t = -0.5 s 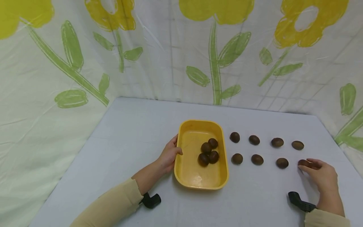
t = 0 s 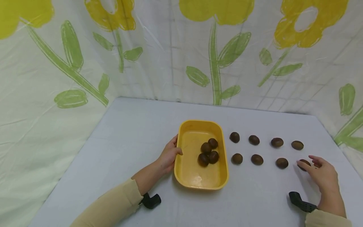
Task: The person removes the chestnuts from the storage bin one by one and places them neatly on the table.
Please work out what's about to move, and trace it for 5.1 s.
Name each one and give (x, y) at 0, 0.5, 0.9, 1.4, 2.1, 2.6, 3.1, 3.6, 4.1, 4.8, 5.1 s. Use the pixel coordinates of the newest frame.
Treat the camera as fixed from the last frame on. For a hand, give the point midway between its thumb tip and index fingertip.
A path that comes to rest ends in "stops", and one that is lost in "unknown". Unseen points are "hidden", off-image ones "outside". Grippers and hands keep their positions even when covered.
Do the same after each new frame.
brown chestnut: (206, 148) (206, 148) (206, 148) (206, 148) (206, 148) (203, 147) (203, 146) (208, 143) (223, 147) (240, 166) (242, 173)
right hand: (305, 159) (295, 145) (264, 136) (228, 134) (200, 140) (197, 148) (198, 147) (203, 144) (218, 147) (233, 166) (235, 172)

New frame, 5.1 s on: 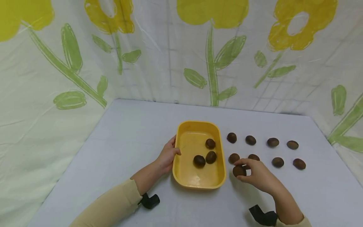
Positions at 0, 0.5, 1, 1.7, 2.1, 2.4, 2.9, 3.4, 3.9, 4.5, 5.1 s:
brown chestnut: (239, 172) (239, 181) stops
brown chestnut: (199, 161) (199, 161) (199, 161) (199, 161) (199, 161) (199, 161) (199, 161) (198, 160) (198, 160) (197, 158) (208, 146)
right hand: (233, 171) (233, 183) (233, 185) (232, 184) (234, 170) (229, 159) (204, 150) (193, 160) (192, 163) (193, 162) (202, 150)

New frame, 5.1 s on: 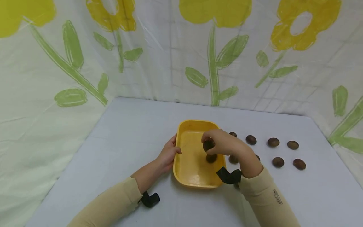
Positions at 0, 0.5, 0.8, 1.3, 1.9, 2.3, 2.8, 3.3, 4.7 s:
brown chestnut: (209, 146) (231, 152) (246, 159) (272, 169) (265, 182) (264, 183) (261, 182) (261, 182) hidden
right hand: (203, 149) (224, 153) (238, 161) (264, 171) (259, 183) (257, 184) (255, 183) (256, 182) (230, 144)

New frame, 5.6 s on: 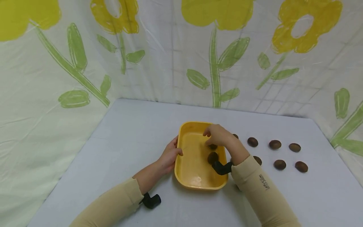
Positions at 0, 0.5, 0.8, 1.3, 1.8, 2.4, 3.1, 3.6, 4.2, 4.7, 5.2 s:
brown chestnut: (212, 145) (211, 145) (206, 144) (203, 140) (215, 142) (248, 152) (284, 171) (285, 184) (283, 187) stops
right hand: (203, 139) (203, 142) (202, 148) (197, 144) (209, 143) (243, 152) (278, 172) (279, 183) (281, 184) (284, 182) (279, 167)

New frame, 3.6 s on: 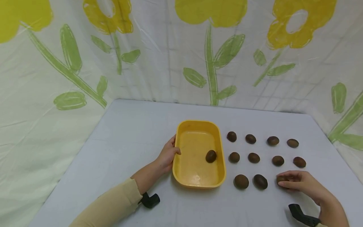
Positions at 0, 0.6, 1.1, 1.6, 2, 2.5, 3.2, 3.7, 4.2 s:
brown chestnut: (211, 156) (211, 156) (211, 156) (211, 156) (211, 156) (211, 156) (211, 156) (208, 157) (201, 153)
right hand: (278, 180) (279, 181) (282, 179) (277, 163) (248, 147) (210, 146) (200, 150) (200, 154) (197, 157)

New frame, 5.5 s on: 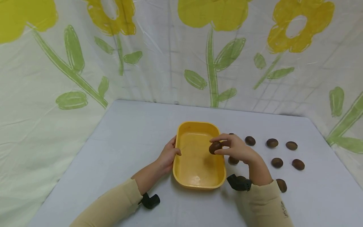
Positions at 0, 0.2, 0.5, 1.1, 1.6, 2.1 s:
brown chestnut: (216, 148) (224, 147) (235, 151) (270, 159) (290, 171) hidden
right hand: (210, 148) (219, 147) (232, 150) (267, 158) (285, 170) unknown

